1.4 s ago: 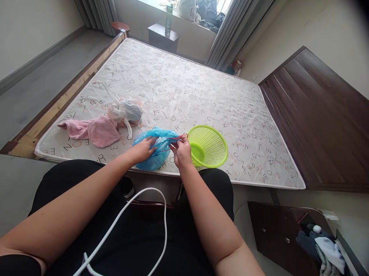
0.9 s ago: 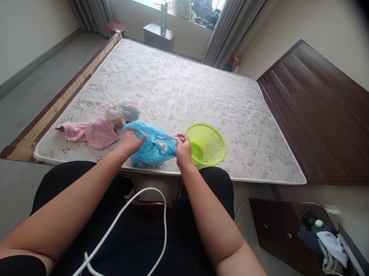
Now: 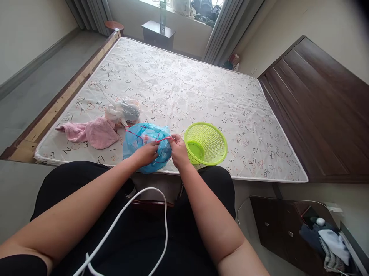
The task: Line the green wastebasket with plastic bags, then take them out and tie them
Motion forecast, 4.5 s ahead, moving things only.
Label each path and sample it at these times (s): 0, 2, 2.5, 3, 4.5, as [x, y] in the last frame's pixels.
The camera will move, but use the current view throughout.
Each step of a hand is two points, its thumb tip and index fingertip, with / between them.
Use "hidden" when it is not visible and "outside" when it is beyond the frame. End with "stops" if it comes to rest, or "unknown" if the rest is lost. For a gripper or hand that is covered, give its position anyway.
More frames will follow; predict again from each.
blue plastic bag with red drawstring: [148, 148] [139, 153] [141, 167] [142, 166] [170, 141]
white plastic bag with orange contents: [148, 139] hidden hidden hidden [143, 128]
right hand: [167, 137]/[168, 140] [179, 159]/[176, 160] [171, 160]/[170, 161] [165, 158]/[163, 159] [157, 157]/[161, 142]

